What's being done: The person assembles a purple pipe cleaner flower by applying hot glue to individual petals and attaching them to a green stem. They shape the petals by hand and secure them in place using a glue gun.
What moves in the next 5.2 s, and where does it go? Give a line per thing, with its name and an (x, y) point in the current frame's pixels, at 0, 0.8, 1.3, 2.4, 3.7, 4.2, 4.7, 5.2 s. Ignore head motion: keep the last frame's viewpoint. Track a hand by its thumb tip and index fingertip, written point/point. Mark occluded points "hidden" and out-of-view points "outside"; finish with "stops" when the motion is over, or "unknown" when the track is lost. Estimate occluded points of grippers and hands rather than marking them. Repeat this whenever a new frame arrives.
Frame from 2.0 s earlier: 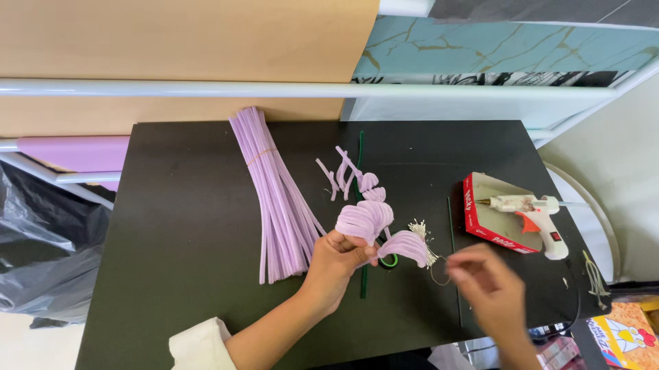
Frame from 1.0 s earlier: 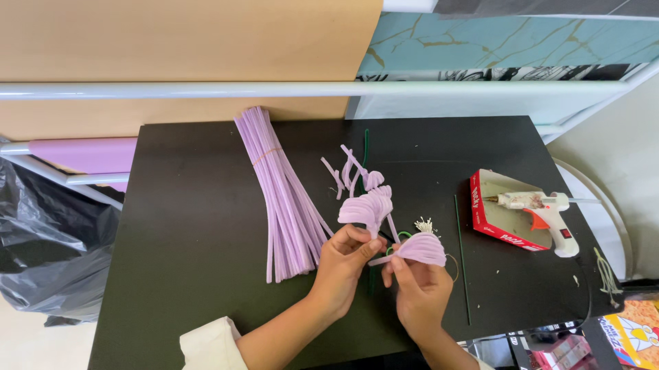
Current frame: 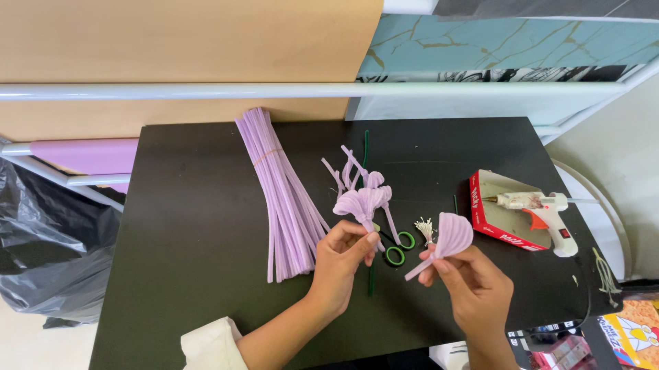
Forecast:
purple pipe cleaner petal cluster: (361, 207) (366, 209) (370, 211) (378, 213) (382, 217) (384, 219) stops
single purple pipe cleaner petal: (451, 236) (447, 228) (429, 220) (423, 219) (419, 225) stops
left hand: (376, 236)/(370, 239) (380, 240)/(374, 242) (383, 244)/(377, 245) (385, 245)/(385, 245) (390, 252)/(386, 255) (391, 253)/(389, 256) (393, 255)/(391, 258) (394, 254)/(394, 259)
right hand: (437, 260)/(435, 264) (436, 252)/(437, 241) (421, 239)/(424, 238) (416, 232)/(420, 244) (413, 240)/(413, 255) stops

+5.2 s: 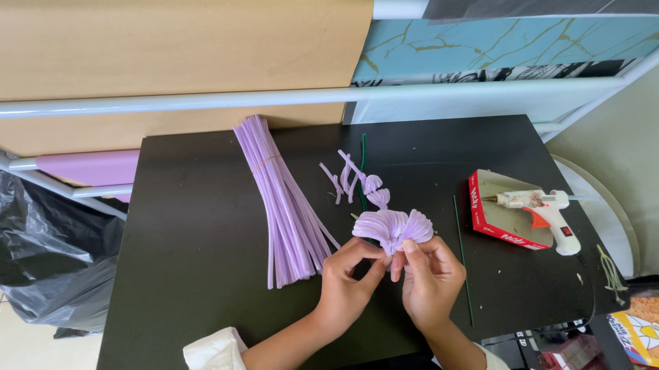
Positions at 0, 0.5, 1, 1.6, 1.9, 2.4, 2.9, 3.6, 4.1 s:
purple pipe cleaner petal cluster: (380, 226) (381, 227) (381, 226) (386, 225) (383, 228) (381, 233) (386, 246) (380, 260) (374, 265)
single purple pipe cleaner petal: (416, 228) (416, 227) (418, 226) (424, 229) (419, 230) (417, 230) (410, 229) (400, 236) (388, 239)
left hand: (390, 258)/(389, 263) (389, 257)/(388, 263) (388, 256)/(389, 255) (378, 253)/(360, 244) (371, 243)/(370, 213) (371, 236)/(369, 223) (387, 267)/(376, 229) (376, 239)/(384, 238) (373, 240)/(379, 238)
right hand: (407, 245)/(406, 260) (408, 245)/(412, 247) (413, 246)/(411, 244) (419, 249)/(421, 254) (414, 251)/(415, 255) (411, 249)/(411, 251) (411, 244)/(417, 252) (407, 253)/(409, 254) (396, 258)/(407, 262)

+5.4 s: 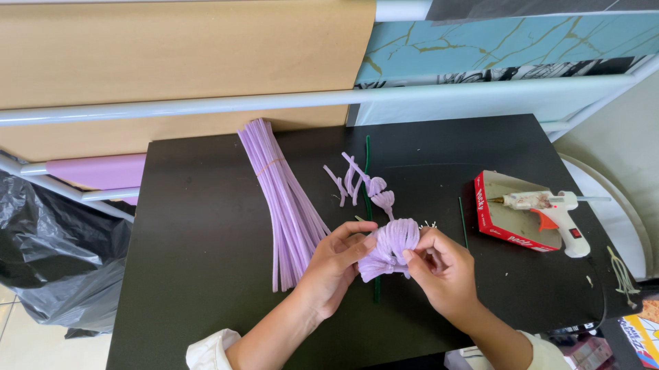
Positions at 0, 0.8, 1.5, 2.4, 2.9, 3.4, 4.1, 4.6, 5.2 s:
single purple pipe cleaner petal: (402, 237) (401, 241) (400, 240) (406, 247) (408, 251) (406, 245) (395, 237) (396, 238) (402, 236)
right hand: (405, 253)/(419, 264) (405, 258)/(419, 273) (398, 264)/(408, 264) (413, 271)/(399, 247) (414, 263)/(412, 266) (403, 269)/(400, 248) (398, 256)/(397, 253) (397, 257)/(400, 256) (409, 250)/(409, 253)

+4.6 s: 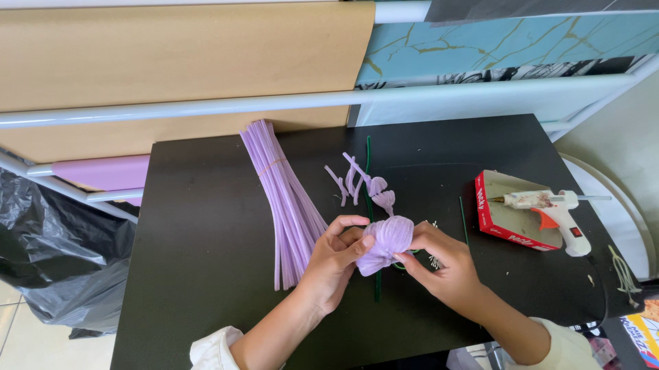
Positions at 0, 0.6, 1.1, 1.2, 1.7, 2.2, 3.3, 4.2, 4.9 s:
purple pipe cleaner petal cluster: (374, 254) (382, 258) (391, 269) (390, 269) (389, 267) (389, 267) (392, 273) stops
left hand: (370, 239)/(367, 224) (382, 244)/(384, 218) (392, 256)/(398, 245) (391, 254)/(397, 245) (389, 252)/(393, 242) (389, 252)/(391, 243) (387, 254)/(392, 247) stops
right hand: (396, 255)/(399, 253) (409, 247)/(408, 251) (401, 252)/(411, 253) (402, 249)/(412, 254) (405, 245)/(425, 257) (405, 244)/(422, 256) (416, 263)/(414, 260) (416, 275)/(416, 260) (414, 276)/(416, 260)

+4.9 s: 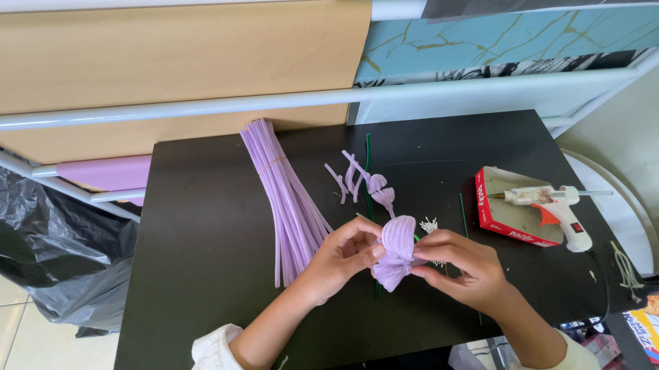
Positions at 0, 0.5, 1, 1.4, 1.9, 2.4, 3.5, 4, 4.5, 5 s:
purple pipe cleaner petal cluster: (389, 269) (390, 269) (392, 271) (392, 271) (391, 269) (390, 269) (390, 269) (396, 256) (416, 237) (390, 258)
single purple pipe cleaner petal: (398, 236) (399, 237) (406, 242) (404, 240) (403, 238) (402, 237) (405, 241) (426, 260) (462, 235) (439, 260)
left hand: (382, 251)/(389, 242) (384, 253)/(389, 243) (389, 259)/(393, 245) (392, 261)/(395, 244) (394, 263)/(395, 243) (392, 259)/(389, 243) (390, 259)/(389, 240) (386, 255)/(398, 230) (400, 266)/(394, 254) (399, 268)/(401, 267)
right hand: (412, 272)/(414, 256) (413, 271)/(415, 260) (412, 269)/(411, 253) (413, 261)/(408, 256) (410, 257)/(411, 256) (407, 258)/(410, 257) (415, 271)/(409, 251) (419, 265)/(422, 269) (429, 253)/(420, 234) (393, 271)/(396, 237)

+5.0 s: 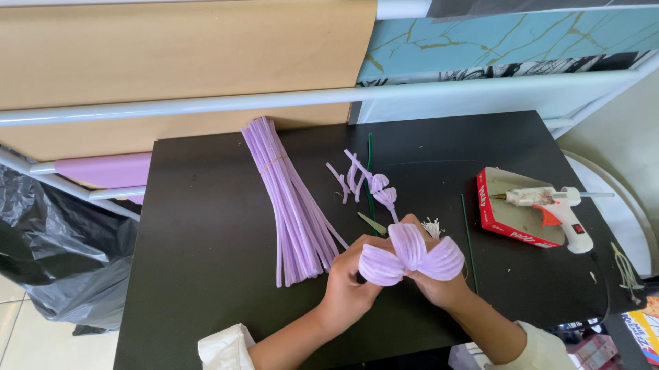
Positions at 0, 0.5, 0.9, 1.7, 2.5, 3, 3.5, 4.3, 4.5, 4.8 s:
purple pipe cleaner petal cluster: (392, 257) (382, 235) (366, 223) (277, 191) (319, 204) (308, 192) (329, 195) (321, 192) stops
single purple pipe cleaner petal: (441, 260) (426, 243) (403, 216) (310, 177) (359, 206) (339, 187) (361, 194) (354, 185) stops
left hand: (402, 268)/(405, 266) (393, 263)/(392, 255) (383, 249)/(378, 249) (301, 211)/(303, 217) (337, 228)/(345, 215) (325, 220)/(336, 220) (339, 223)/(345, 228) (331, 218)/(338, 225) stops
right hand: (395, 271)/(398, 237) (398, 264)/(396, 234) (396, 258)/(386, 250) (423, 335)/(413, 333) (366, 278)/(355, 221) (507, 317)/(486, 338) (381, 236)/(399, 164) (460, 223)/(431, 233) (407, 260)/(386, 226) (468, 311)/(448, 329)

